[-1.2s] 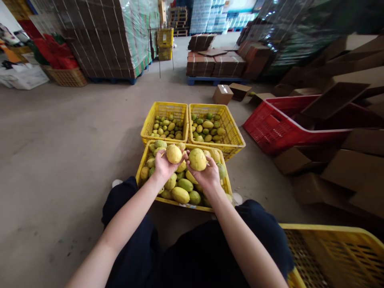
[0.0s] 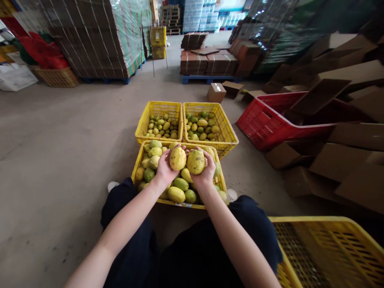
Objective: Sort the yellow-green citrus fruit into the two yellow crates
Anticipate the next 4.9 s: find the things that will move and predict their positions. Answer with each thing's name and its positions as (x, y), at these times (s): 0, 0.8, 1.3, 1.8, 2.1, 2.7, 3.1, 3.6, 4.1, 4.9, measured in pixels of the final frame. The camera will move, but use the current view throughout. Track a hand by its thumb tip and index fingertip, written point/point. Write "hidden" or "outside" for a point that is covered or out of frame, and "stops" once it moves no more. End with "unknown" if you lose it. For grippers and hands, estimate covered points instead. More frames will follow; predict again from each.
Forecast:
round yellow citrus fruit: (178, 158) (175, 184) hidden hidden hidden hidden hidden hidden hidden hidden
speckled yellow-green citrus fruit: (196, 162) (217, 160) (202, 170) (193, 164) hidden hidden hidden hidden hidden hidden
large oblong yellow citrus fruit: hidden hidden hidden hidden hidden hidden hidden (214, 154) (222, 162) (232, 161)
left hand: (171, 149)/(179, 143) (180, 176)/(182, 181) (164, 163)/(167, 165) (151, 169)/(152, 165) (150, 171)/(151, 168) (144, 168)/(143, 166) (144, 168)/(144, 166) (151, 174)/(151, 172) (168, 161)/(169, 160) (181, 170)/(183, 169)
right hand: (202, 151)/(200, 148) (224, 151)/(221, 146) (206, 158)/(202, 157) (205, 147)/(201, 149) (197, 149)/(201, 145) (155, 142)/(163, 145) (154, 141)/(163, 141) (223, 141)/(205, 141) (232, 150)/(219, 148) (245, 150)/(234, 149)

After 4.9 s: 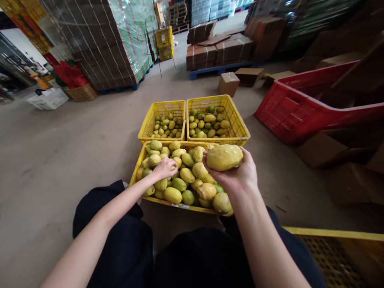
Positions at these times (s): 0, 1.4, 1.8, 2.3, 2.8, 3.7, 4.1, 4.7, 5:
large oblong yellow citrus fruit: (224, 158) (213, 158) (208, 160) (211, 161) (206, 160) (228, 158) (230, 159) (206, 154) (183, 159)
plump yellow-green citrus fruit: hidden hidden hidden hidden hidden (200, 170) (200, 170) (168, 151) (159, 154)
oval yellow-green citrus fruit: (149, 190) (149, 190) (149, 190) (136, 184) (145, 186) (143, 190) stops
left hand: (178, 170)/(181, 169) (142, 167)/(143, 166) (150, 198)/(153, 185) (137, 192)/(138, 181) (145, 193)/(147, 181) (192, 187)/(189, 173) (207, 180)/(198, 165) (166, 151)/(173, 151) (153, 145)/(163, 150)
right hand: (237, 145)/(226, 144) (222, 147)/(215, 146) (216, 149)/(209, 148) (218, 148)/(211, 149) (215, 148)/(207, 149) (242, 145)/(231, 146) (245, 146)/(234, 148) (206, 141)/(204, 143) (177, 154)/(183, 153)

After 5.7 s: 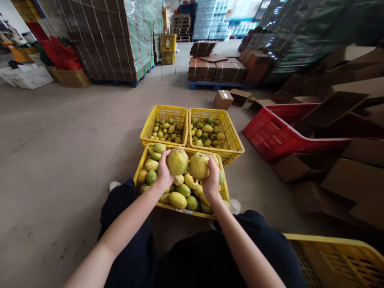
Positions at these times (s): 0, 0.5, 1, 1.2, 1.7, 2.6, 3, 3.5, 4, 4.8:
large oblong yellow citrus fruit: (199, 166) (191, 163) (190, 163) (190, 163) (190, 163) (190, 162) (193, 160) (193, 166) (195, 166) (193, 169)
left hand: (169, 149)/(180, 149) (161, 152)/(164, 153) (161, 151)/(163, 153) (161, 151)/(165, 151) (164, 153)/(169, 148) (165, 155)/(168, 147) (166, 151)/(168, 147) (167, 150)/(170, 149) (172, 151)/(177, 151) (159, 151)/(170, 149)
right hand: (205, 158)/(203, 160) (196, 152)/(192, 160) (195, 152)/(190, 160) (195, 153)/(191, 160) (191, 156)/(193, 159) (195, 157)/(192, 154) (196, 156)/(196, 151) (198, 156)/(193, 152) (204, 157)/(197, 152) (196, 168)/(195, 155)

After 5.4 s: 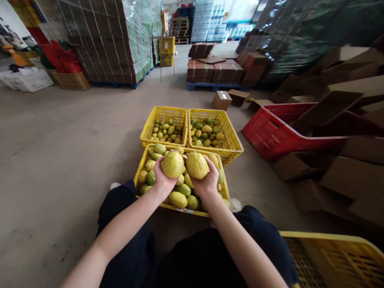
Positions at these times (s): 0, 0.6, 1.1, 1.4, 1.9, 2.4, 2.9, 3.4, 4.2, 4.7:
large oblong yellow citrus fruit: (197, 166) (184, 175) (168, 150) hidden hidden hidden hidden hidden hidden hidden
plump yellow-green citrus fruit: (172, 165) (159, 157) (130, 147) (129, 149) (151, 160) (219, 131) hidden hidden hidden hidden
blemished yellow citrus fruit: hidden (203, 161) (203, 161) (203, 161) (203, 161) (203, 161) (203, 161) (203, 161) (187, 166) hidden
left hand: (165, 156)/(171, 149) (151, 153)/(155, 146) (121, 148)/(127, 138) (120, 149)/(126, 140) (143, 157)/(147, 153) (206, 121)/(208, 119) (164, 163)/(168, 162) (151, 186)/(151, 181) (163, 181)/(165, 166) unknown
right hand: (203, 157)/(197, 153) (187, 166)/(183, 166) (176, 136)/(172, 146) (164, 153)/(159, 157) (165, 187)/(160, 188) (169, 217)/(169, 207) (181, 203)/(181, 195) (195, 174)/(191, 166) (184, 164)/(184, 159) (183, 161)/(170, 171)

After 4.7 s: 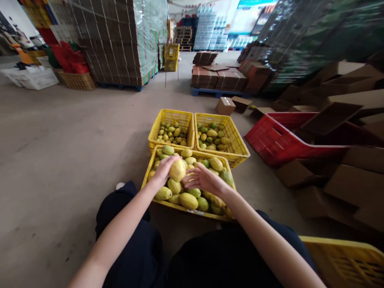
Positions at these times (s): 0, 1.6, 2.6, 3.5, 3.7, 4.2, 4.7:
blemished yellow citrus fruit: hidden (162, 156) (161, 158) (193, 161) (193, 161) (192, 161) (197, 160)
oval yellow-green citrus fruit: (163, 194) (163, 194) hidden (211, 167) (211, 167) (210, 165) (213, 164)
right hand: (197, 163)/(183, 173) (218, 198)/(212, 197) unknown

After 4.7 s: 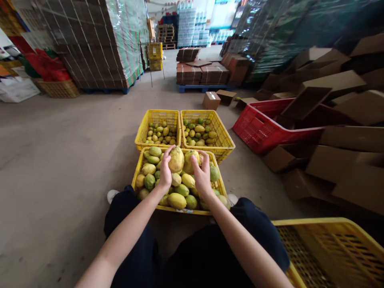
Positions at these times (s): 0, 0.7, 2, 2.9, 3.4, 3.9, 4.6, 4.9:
blemished yellow citrus fruit: (176, 159) (173, 158) (169, 166) (166, 166) (170, 168) (170, 166) (164, 160) (163, 162)
oval yellow-green citrus fruit: (191, 162) (186, 168) (186, 170) (183, 168) (188, 169) stops
left hand: (170, 156)/(174, 147) (181, 160)/(177, 148) (168, 155)/(171, 156) (159, 155)/(166, 157) (175, 166)/(171, 159) (163, 155)/(169, 155) (158, 149)/(162, 149) (157, 151)/(163, 151)
right hand: (192, 155)/(195, 153) (187, 160)/(186, 157) (192, 157)/(188, 159) (184, 160)/(184, 154) (184, 164)/(189, 156) (193, 155)/(193, 156) (191, 156)/(188, 157) (190, 155)/(186, 158)

